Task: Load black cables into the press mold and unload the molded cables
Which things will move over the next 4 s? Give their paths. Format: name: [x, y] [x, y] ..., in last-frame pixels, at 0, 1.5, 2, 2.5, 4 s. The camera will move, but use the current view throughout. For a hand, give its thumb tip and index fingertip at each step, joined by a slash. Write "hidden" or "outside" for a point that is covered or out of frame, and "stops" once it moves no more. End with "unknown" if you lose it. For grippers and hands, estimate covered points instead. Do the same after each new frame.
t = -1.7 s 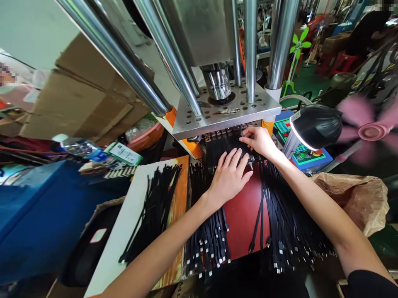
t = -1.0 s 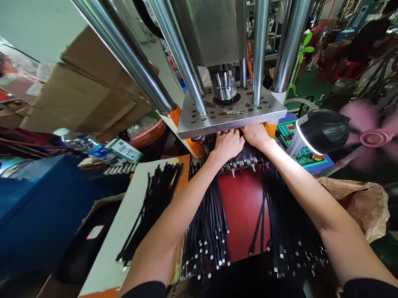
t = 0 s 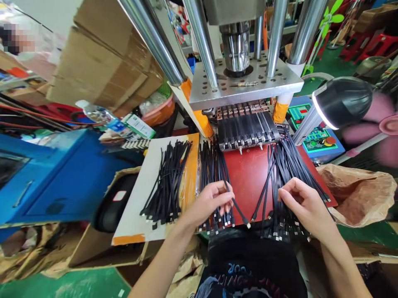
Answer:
black flat USB cable: [237, 205] [255, 204] [255, 207] [267, 121] [265, 126]
black flat USB cable: [279, 186] [267, 208] [261, 209] [274, 124] [271, 124]
left hand: [236, 193]/[231, 198] [261, 192]/[265, 195] [271, 186]/[265, 195] [254, 119]/[253, 125] [267, 142]/[267, 134]
right hand: [278, 191]/[283, 200] [260, 214]/[252, 216] [255, 196]/[255, 207] [274, 144]/[287, 152] [260, 120]/[265, 120]

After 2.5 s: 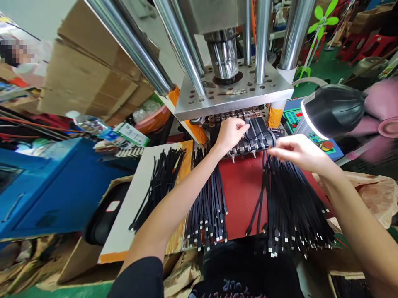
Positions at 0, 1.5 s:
left hand: [248, 126]/[246, 132] [261, 150]/[262, 142]
right hand: [266, 155]/[281, 163] [254, 127]/[259, 127]

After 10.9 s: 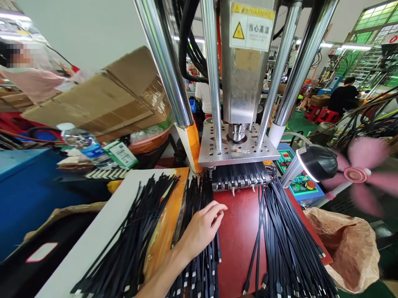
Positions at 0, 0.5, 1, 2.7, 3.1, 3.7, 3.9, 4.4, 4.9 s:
bunch of molded black cables: [240, 174] [240, 174] [240, 174] hidden outside [140, 232] [146, 225] stops
black flat USB cable: hidden hidden hidden hidden hidden hidden hidden [223, 219] [217, 265]

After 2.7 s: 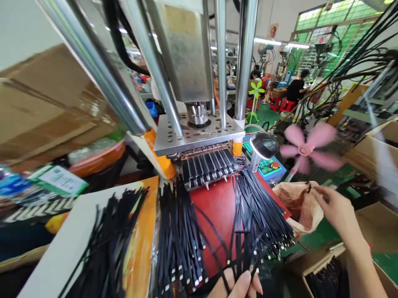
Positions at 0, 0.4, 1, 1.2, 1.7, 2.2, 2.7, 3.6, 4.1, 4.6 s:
bunch of molded black cables: hidden [234, 274] [109, 257] [115, 248] stops
black flat USB cable: hidden hidden hidden hidden [199, 216] [194, 253] [221, 284] [208, 253] [193, 235] [192, 176]
black flat USB cable: hidden hidden hidden hidden [236, 204] [236, 204] [233, 237] [229, 240] [207, 231] [203, 172]
right hand: [316, 191]/[317, 191] outside/[220, 281] [127, 225]/[136, 224] [201, 243]/[200, 239] [214, 234]/[216, 235] outside outside [220, 258]/[223, 275] [200, 274]/[215, 284] [186, 176]/[201, 178]

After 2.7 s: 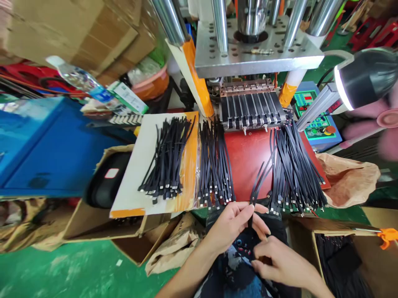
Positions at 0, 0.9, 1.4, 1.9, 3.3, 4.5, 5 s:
black flat USB cable: [251, 211] [248, 187] [232, 167] [228, 110] [232, 106] [229, 108] [229, 108]
black flat USB cable: [260, 180] [257, 182] [239, 168] [238, 113] [240, 108] [234, 108] [234, 108]
black flat USB cable: hidden hidden hidden hidden hidden [231, 164] [235, 175]
left hand: [255, 205]/[267, 213] [253, 178]/[257, 184] [239, 142]/[239, 149] [220, 100]/[219, 92] [235, 119]/[232, 105] [222, 208]/[227, 196] [236, 199]/[242, 200]
right hand: [255, 268]/[270, 273] [250, 192]/[250, 204] [231, 196]/[241, 206] [224, 108]/[238, 117] [242, 109]/[235, 103] [243, 197]/[243, 203] [260, 191]/[262, 195]

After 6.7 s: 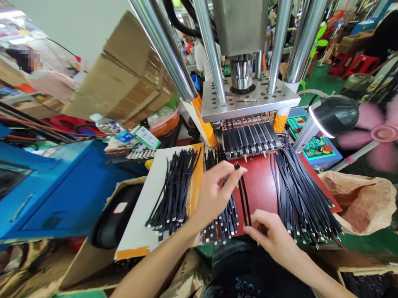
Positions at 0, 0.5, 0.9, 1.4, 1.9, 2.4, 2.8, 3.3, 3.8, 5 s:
black flat USB cable: [241, 197] [243, 140] [244, 139] [244, 137] [244, 139] stops
black flat USB cable: [246, 197] [247, 139] [248, 138] [249, 137] [249, 138] stops
black flat USB cable: hidden hidden hidden hidden hidden hidden [232, 191] [254, 207] [265, 239] [255, 210]
black flat USB cable: hidden hidden hidden hidden hidden hidden hidden [284, 202] [272, 217] [264, 207]
left hand: [243, 170]/[244, 180] [231, 134]/[231, 128] [242, 160]/[246, 148] [251, 163]/[249, 147] [244, 135]/[241, 125] [230, 167]/[230, 146] [233, 258]/[234, 236] [258, 231]/[267, 236] [269, 235]/[282, 253] [263, 201]/[265, 205]
right hand: [245, 228]/[256, 238] [240, 135]/[251, 141] [240, 133]/[246, 138] [251, 135]/[244, 130] [247, 128]/[241, 123] [248, 175]/[242, 168] [242, 208]/[242, 211] [290, 244]/[286, 257] outside [261, 212]/[257, 220]

